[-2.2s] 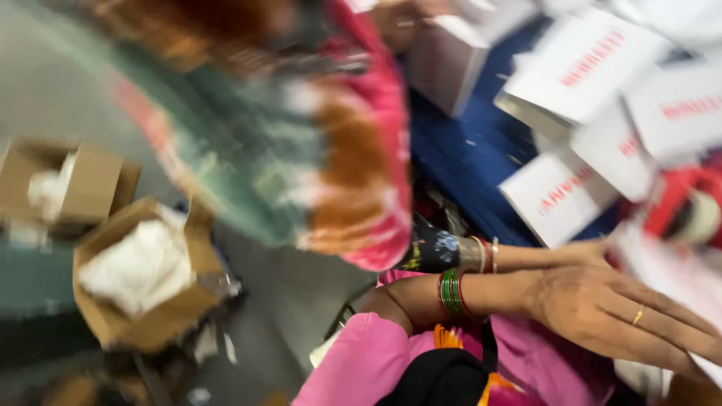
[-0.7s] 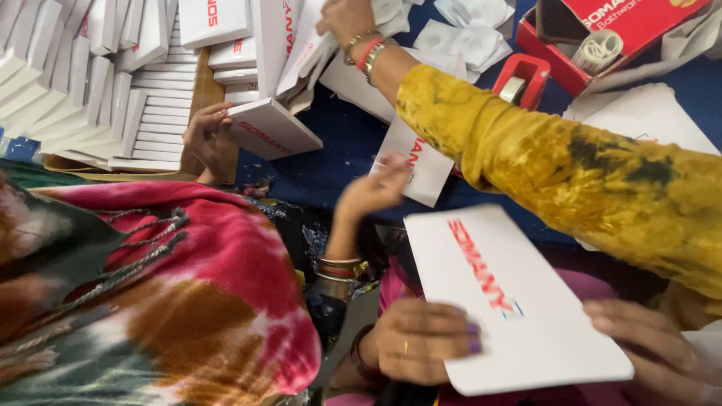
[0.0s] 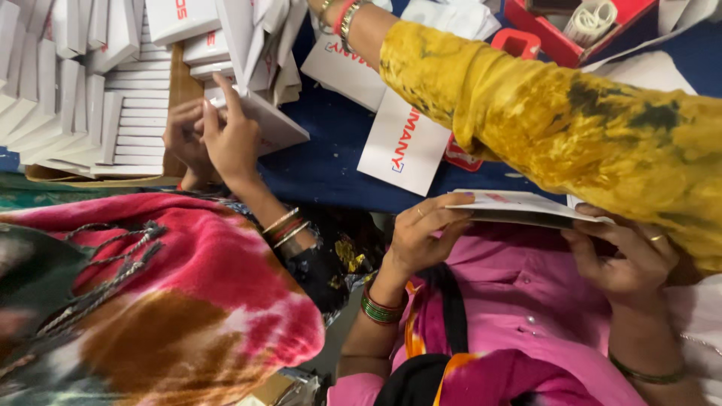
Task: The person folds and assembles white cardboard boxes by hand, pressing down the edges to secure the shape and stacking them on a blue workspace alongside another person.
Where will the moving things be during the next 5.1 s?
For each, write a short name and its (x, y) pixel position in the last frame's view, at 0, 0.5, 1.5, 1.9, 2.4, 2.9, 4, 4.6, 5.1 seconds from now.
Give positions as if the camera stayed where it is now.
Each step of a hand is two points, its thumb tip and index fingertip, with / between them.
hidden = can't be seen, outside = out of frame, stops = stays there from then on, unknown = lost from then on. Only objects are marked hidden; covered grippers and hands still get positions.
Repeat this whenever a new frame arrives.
white SOMANY cardboard box: (528, 210) (518, 219) (523, 204) (533, 206) (533, 204) (536, 200) (516, 241) (503, 249) (496, 246)
left hand: (467, 219)/(462, 215) (459, 226)/(454, 228) (475, 208)/(466, 189) (481, 206)/(485, 193) (473, 200)/(485, 191) (480, 213)/(488, 202) (469, 288)/(470, 280) (461, 293)/(462, 285) (457, 293)/(458, 284)
right hand: (570, 228)/(587, 226) (584, 232)/(594, 234) (572, 211)/(581, 193) (585, 210)/(591, 202) (581, 215)/(584, 214) (582, 213)/(583, 209) (340, 104)/(360, 82) (153, 74)/(199, 34) (184, 75)/(199, 47)

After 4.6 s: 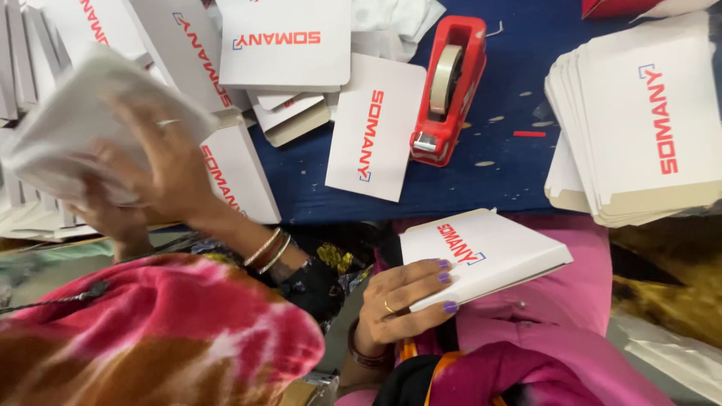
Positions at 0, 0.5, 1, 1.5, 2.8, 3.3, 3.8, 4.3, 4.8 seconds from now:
white SOMANY cardboard box: (483, 256) (476, 254) (440, 275) (424, 276) (468, 265) (460, 258) (513, 194) (521, 193) (511, 190)
red tape dispenser: (448, 89) (448, 89) (448, 89) (448, 89) (468, 68) (472, 63) stops
left hand: (447, 306)/(446, 300) (444, 306)/(442, 300) (415, 337)/(411, 334) (409, 345)/(402, 341) (443, 316)/(443, 310) (439, 318)/(436, 312) (481, 241)/(487, 238) (498, 244)/(501, 237) (489, 228)/(505, 199)
right hand: (96, 137)/(135, 87) (134, 125)/(144, 92) (144, 183)/(100, 141) (380, 161)/(390, 114) (517, 111)/(524, 121) (513, 152)/(508, 161) (560, 259)/(561, 254) (535, 226)/(538, 215) (513, 205)/(587, 122)

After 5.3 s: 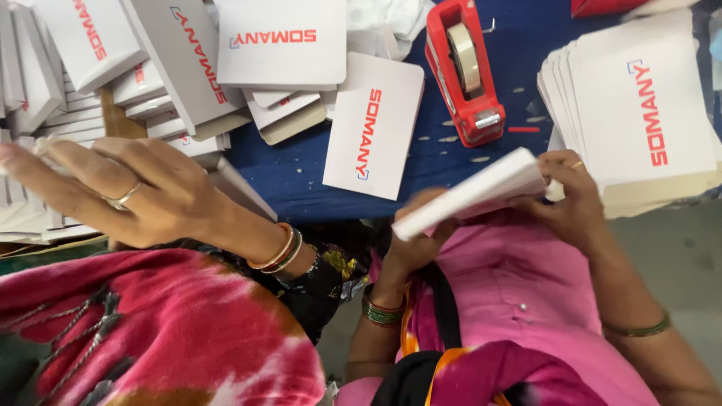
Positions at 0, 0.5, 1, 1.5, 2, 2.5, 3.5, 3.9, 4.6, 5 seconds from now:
white SOMANY cardboard box: (472, 195) (358, 44) stops
white SOMANY cardboard box: (643, 113) (643, 113) (643, 113) (688, 127) (574, 174) (574, 217) (511, 211) (532, 201) (530, 213) (526, 212)
left hand: (459, 216)/(446, 183) (463, 247)/(451, 212) (515, 275)/(529, 255) (522, 279)/(537, 263) (495, 211)/(501, 194) (506, 255)/(526, 235) (484, 220)/(512, 169) (489, 211)/(489, 176) (512, 264)/(503, 207) (494, 230)/(496, 219)
right hand: (514, 196)/(527, 166) (441, 71)/(479, 6) (598, 196)/(647, 160) (642, 236)/(646, 203) (627, 225)/(637, 205) (533, 240)/(547, 213) (563, 225)/(547, 195) (598, 216)/(543, 175) (563, 232)/(545, 190) (553, 221)/(541, 185)

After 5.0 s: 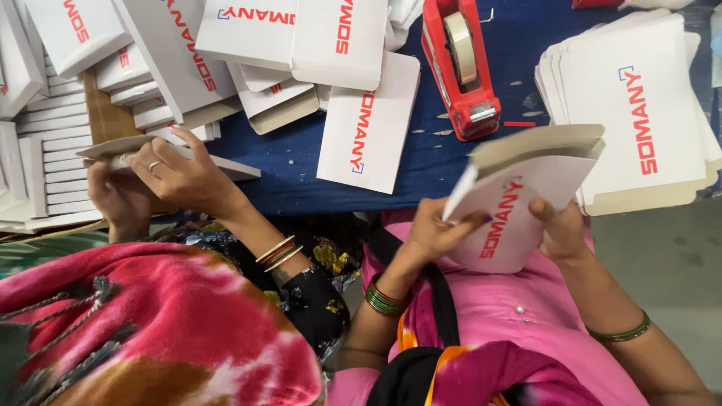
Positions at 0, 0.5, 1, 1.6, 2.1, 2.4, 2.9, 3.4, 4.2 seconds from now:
white SOMANY cardboard box: (517, 201) (505, 201) (480, 193) (522, 206) (542, 181) (539, 182) (509, 208) (505, 221) (500, 229)
left hand: (483, 219)/(486, 207) (484, 236)/(483, 212) (463, 218)/(461, 200) (464, 224)/(465, 190) (464, 232)/(468, 193) (458, 218)/(469, 188) (463, 208)/(438, 162) (468, 211)/(465, 196) (454, 213)/(443, 195)
right hand: (542, 208)/(530, 172) (496, 242)/(500, 216) (491, 232)/(498, 212) (524, 211)/(536, 187) (552, 194)/(566, 165) (552, 194)/(573, 160) (531, 219)/(597, 175) (551, 216)/(558, 199) (559, 213)/(570, 200)

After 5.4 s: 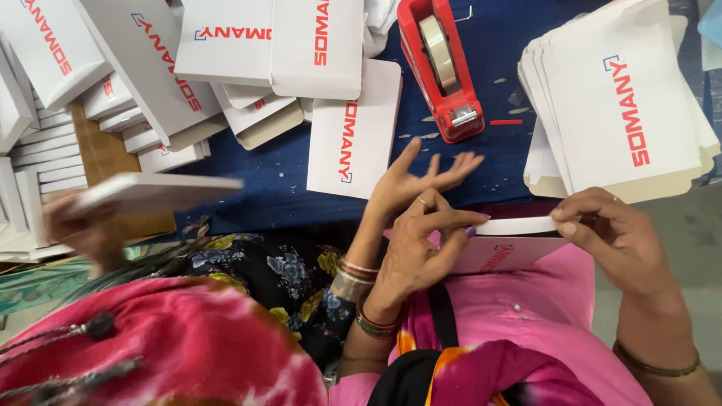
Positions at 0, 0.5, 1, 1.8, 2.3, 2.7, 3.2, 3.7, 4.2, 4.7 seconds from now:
white SOMANY cardboard box: (510, 240) (520, 241) (515, 239) (512, 236) (503, 274) (500, 288) (494, 286) (492, 284) stops
red tape dispenser: (440, 65) (440, 65) (440, 65) (440, 65) (440, 65) (440, 65) (440, 65) (452, 55) (458, 54) (459, 56)
left hand: (465, 237)/(482, 218) (478, 231)/(495, 218) (484, 233)/(495, 215) (482, 249)/(473, 236) (413, 116)/(439, 100) (397, 146)/(419, 132) (356, 173)/(360, 161) (162, 170)/(128, 164) (178, 177)/(165, 166) (238, 164)/(242, 178)
right hand: (567, 229)/(562, 217) (581, 243)/(569, 231) (574, 250)/(567, 230) (559, 224)/(563, 219) (582, 143)/(578, 148) (446, 179)/(471, 133) (452, 168)/(455, 125) (475, 122)/(481, 84) (491, 53)/(491, 67) (523, 79)/(531, 86)

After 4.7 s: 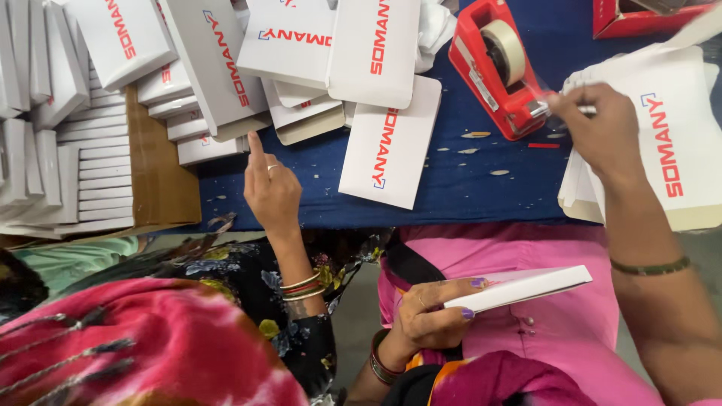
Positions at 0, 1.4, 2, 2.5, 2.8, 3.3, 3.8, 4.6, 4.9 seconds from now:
white SOMANY cardboard box: (513, 289) (540, 210) (538, 223) (537, 222) (531, 223) (524, 234) (552, 214) (286, 18) (286, 18)
left hand: (272, 154)/(274, 168) (532, 261)/(522, 261) (532, 279)/(522, 277) (524, 280)/(519, 282) (519, 276)/(538, 267) (512, 272)/(521, 239) (479, 297)/(461, 240) (502, 300)/(510, 269) (537, 296)/(555, 269)
right hand: (557, 96)/(564, 104) (558, 248)/(567, 233) (563, 261)/(618, 199) (552, 251)/(640, 182) (540, 251)/(627, 176) (527, 257)/(600, 184) (556, 220)/(559, 209) (589, 142)/(602, 116) (608, 185)/(641, 151)

